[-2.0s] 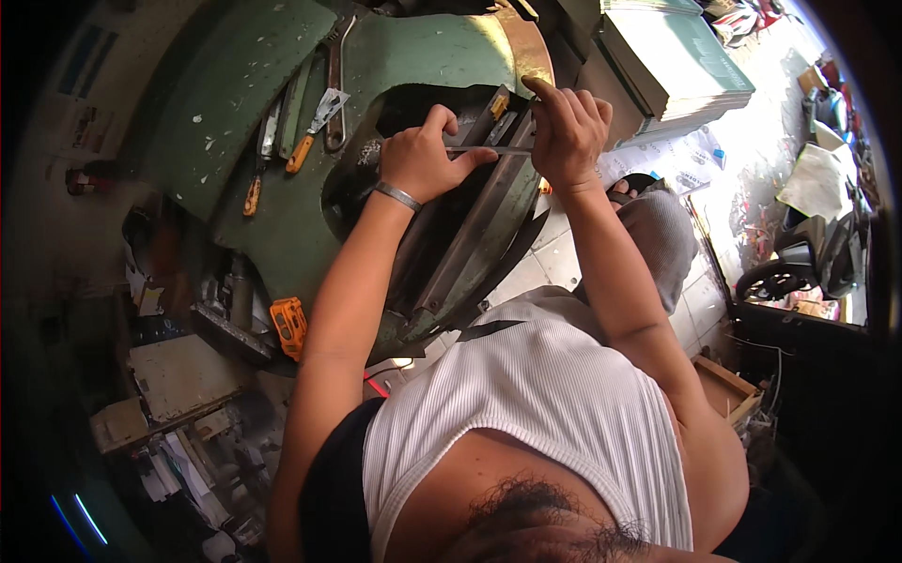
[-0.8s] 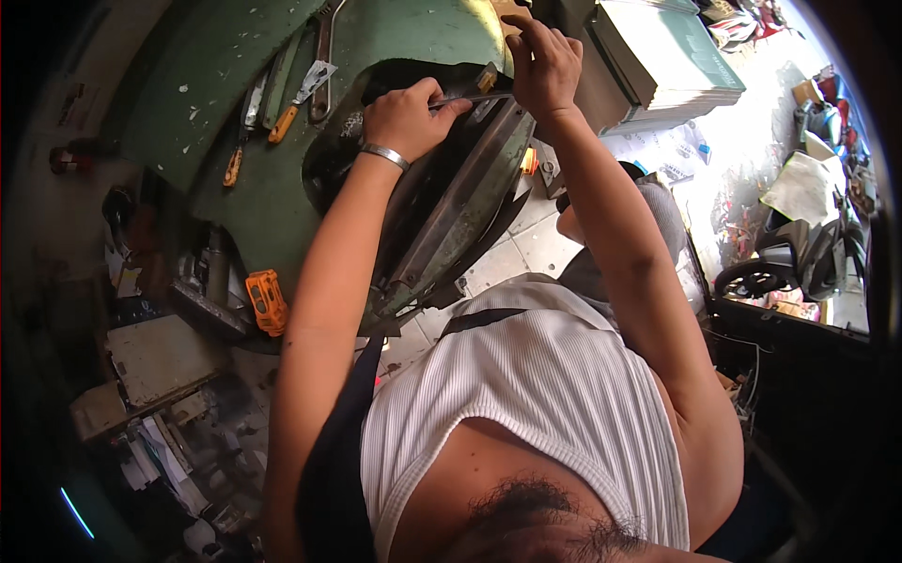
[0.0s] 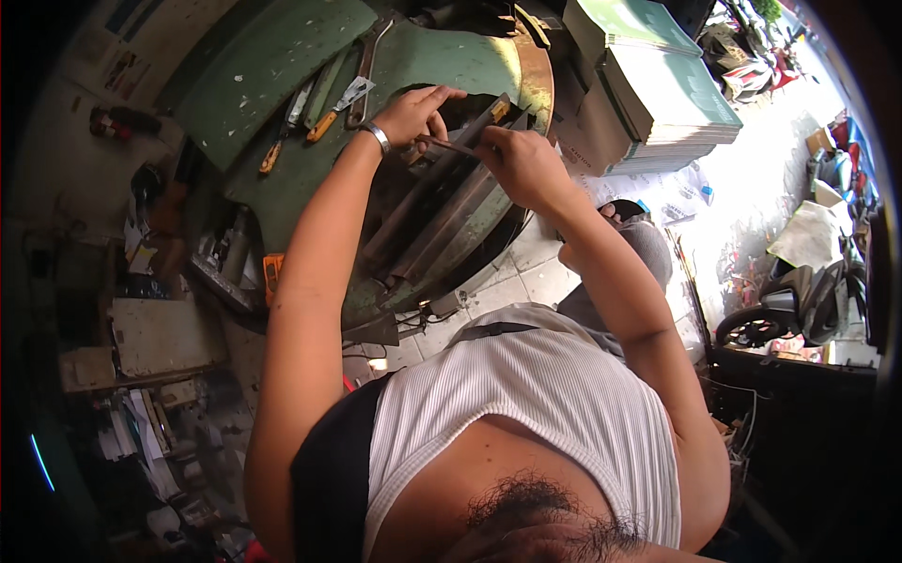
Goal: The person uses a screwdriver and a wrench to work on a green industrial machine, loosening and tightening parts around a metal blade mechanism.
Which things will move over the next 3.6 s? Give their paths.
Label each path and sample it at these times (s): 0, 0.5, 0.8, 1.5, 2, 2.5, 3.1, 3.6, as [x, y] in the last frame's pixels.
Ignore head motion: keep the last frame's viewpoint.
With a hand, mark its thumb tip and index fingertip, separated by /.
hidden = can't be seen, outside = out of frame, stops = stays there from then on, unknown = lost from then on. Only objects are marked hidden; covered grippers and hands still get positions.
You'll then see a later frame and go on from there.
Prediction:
long metal hex key wrench: [462, 149] [446, 156] [444, 159] [438, 173] [451, 203] [451, 201] [445, 191] [432, 196]
left hand: [447, 89]/[462, 99] [413, 67]/[452, 81] [410, 66]/[454, 80] [425, 75]/[465, 93] [463, 107]/[462, 110] [468, 124]/[460, 119] [314, 137]/[284, 132] [306, 145]/[274, 135]
right hand: [480, 153]/[487, 149] [472, 166]/[482, 163] [473, 173]/[484, 171] [457, 188]/[460, 171] [470, 210]/[467, 214] [465, 201]/[446, 222] [475, 213]/[487, 244] [467, 225]/[479, 256]

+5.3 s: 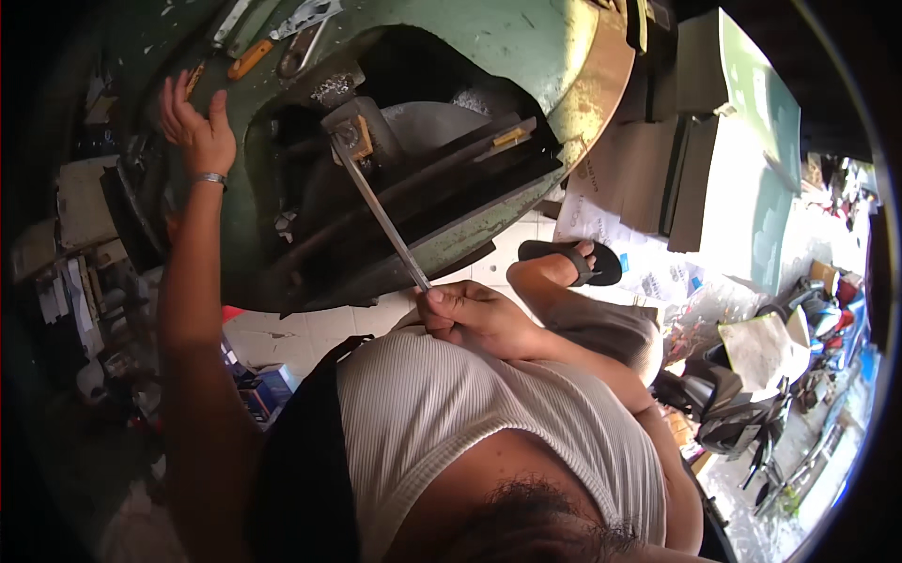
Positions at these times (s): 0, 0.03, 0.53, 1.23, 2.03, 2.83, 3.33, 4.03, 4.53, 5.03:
long metal hex key wrench: [382, 218] [385, 209] [409, 194] [479, 161] [477, 180] [439, 165] [450, 152] [461, 147] [468, 144] [492, 148]
left hand: [214, 88]/[176, 76] [220, 86]/[182, 72] [242, 77]/[206, 57] [464, 192]/[463, 149] [466, 201]/[463, 133] [452, 169]/[446, 90] [458, 169]/[444, 95] [406, 116]/[411, 108] [443, 138]/[431, 123] [455, 139]/[437, 123]
right hand: [427, 292]/[440, 324] [430, 291]/[444, 323] [441, 277]/[460, 242] [450, 210]/[477, 208] [481, 213]/[506, 197] [456, 196]/[482, 188] [489, 170]/[519, 156] [408, 132]/[439, 119] [500, 137]/[533, 143] [551, 123]/[570, 133]

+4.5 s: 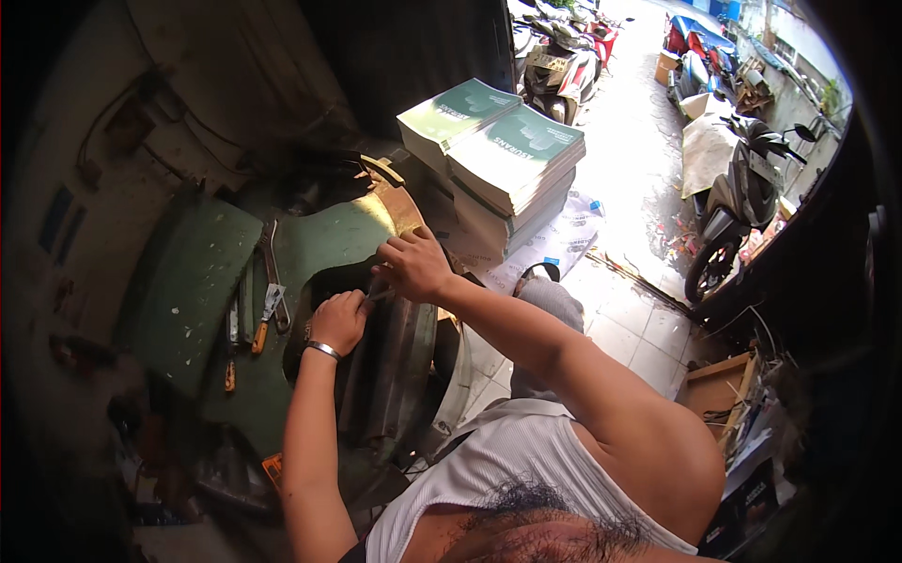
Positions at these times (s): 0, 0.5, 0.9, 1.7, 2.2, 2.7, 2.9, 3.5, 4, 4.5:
long metal hex key wrench: [374, 291] [380, 281] [377, 273] [357, 288] [346, 284] [325, 282] [322, 277] [334, 259] [321, 268] [283, 303]
left hand: [366, 303]/[358, 304] [369, 297]/[359, 301] [366, 286]/[356, 294] [360, 290]/[354, 299] [353, 282]/[350, 295] [335, 279]/[345, 293] [330, 274]/[342, 287] [290, 360]/[271, 356] [286, 359]/[262, 355] [286, 364]/[242, 365]
right hand: [374, 272]/[386, 261] [378, 246]/[385, 240] [359, 231]/[372, 225] [354, 283]/[356, 276] [342, 281]/[341, 270] [312, 282]/[307, 273] [311, 276]/[296, 262] [313, 266]/[318, 267] [301, 287]/[318, 279] [276, 323]/[277, 313]

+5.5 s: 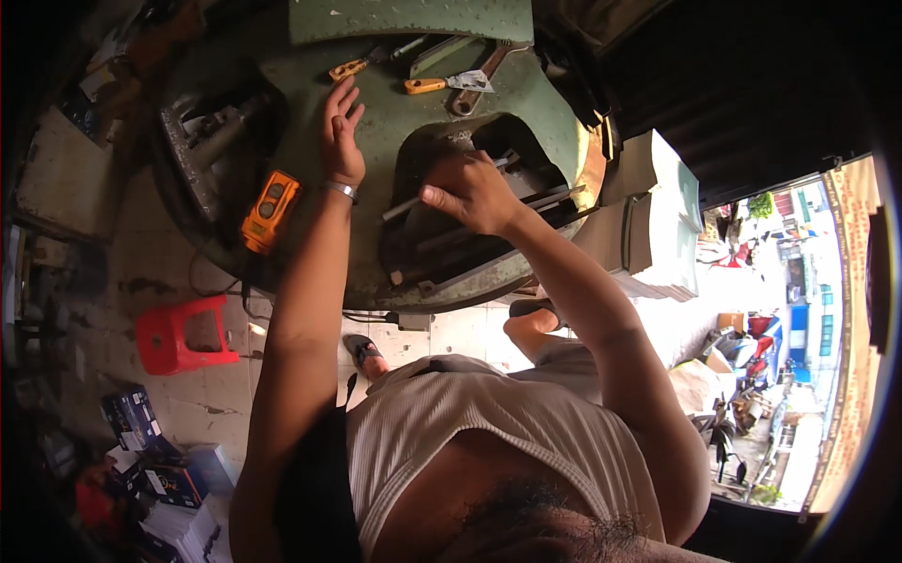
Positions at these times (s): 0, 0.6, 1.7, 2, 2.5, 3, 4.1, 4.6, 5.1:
long metal hex key wrench: [448, 187] [490, 226] [544, 150] [509, 117] [499, 116] [468, 99] [481, 235] [539, 176] [541, 172]
left hand: [327, 117]/[339, 78] [365, 107]/[362, 84] [380, 111]/[374, 90] [379, 112]/[371, 90] [384, 109]/[375, 88] [384, 108]/[376, 89] [366, 105]/[366, 84] [373, 104]/[369, 85] [374, 104]/[369, 85]
right hand: [421, 193]/[430, 192] [475, 238]/[474, 205] [568, 151]/[560, 135] [515, 106]/[505, 94] [498, 112]/[492, 90] [481, 126]/[476, 101] [502, 202]/[490, 195] [546, 192]/[540, 184] [545, 178]/[542, 167]

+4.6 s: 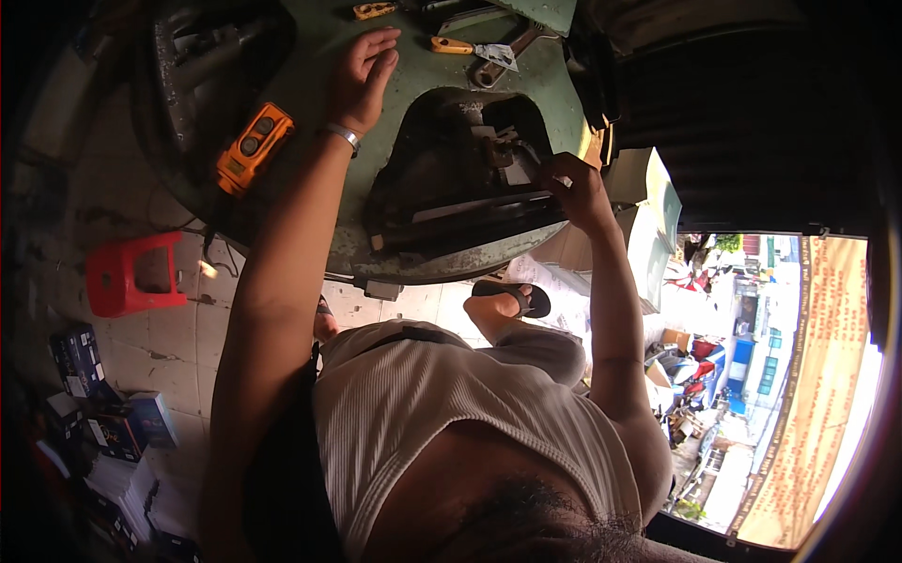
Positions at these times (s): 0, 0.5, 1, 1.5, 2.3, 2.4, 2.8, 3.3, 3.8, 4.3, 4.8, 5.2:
long metal hex key wrench: [543, 166] [546, 163] [529, 97] [460, 106] [420, 76] [421, 73] [425, 90] [421, 92] [416, 90] [399, 106] [508, 82] [508, 68]
left hand: [394, 52]/[393, 31] [396, 53]/[393, 31] [394, 52]/[393, 31] [389, 50]/[392, 29] [361, 41]/[358, 32] [367, 44]/[369, 40] [370, 43]/[369, 35] [371, 39]/[371, 34] [371, 40]/[370, 32] [393, 46]/[361, 9] [476, 71]/[469, 49] [496, 94]/[487, 78]
right hand: [546, 184]/[542, 175] [549, 170]/[548, 158] [530, 101]/[526, 88] [477, 115]/[473, 92] [451, 100]/[450, 67] [482, 105]/[490, 73] [480, 145]/[504, 109] [472, 149]/[515, 100] [471, 143]/[514, 96] [380, 19]/[381, 19] [558, 34]/[554, 33] [533, 41]/[545, 40]

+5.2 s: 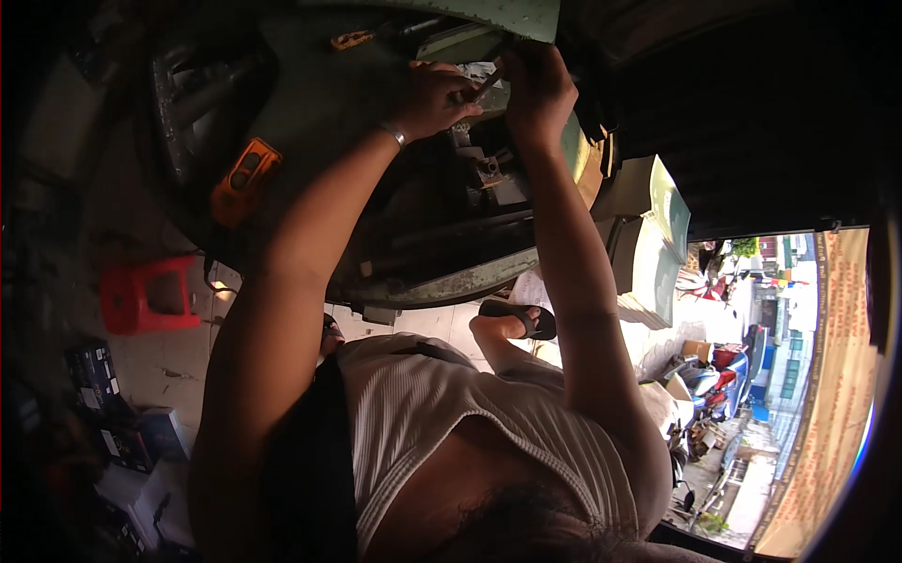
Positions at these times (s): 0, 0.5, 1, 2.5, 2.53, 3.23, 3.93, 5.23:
long metal hex key wrench: [488, 84] [488, 72] [490, 74] [498, 73] [499, 73] [497, 73] [492, 78] [475, 68]
right hand: [506, 54]/[518, 50] [547, 31]/[578, 5] [537, 48]/[555, 29] [509, 145]/[520, 124] [511, 140]/[523, 121] [508, 222]/[518, 181] [534, 19]/outside outside

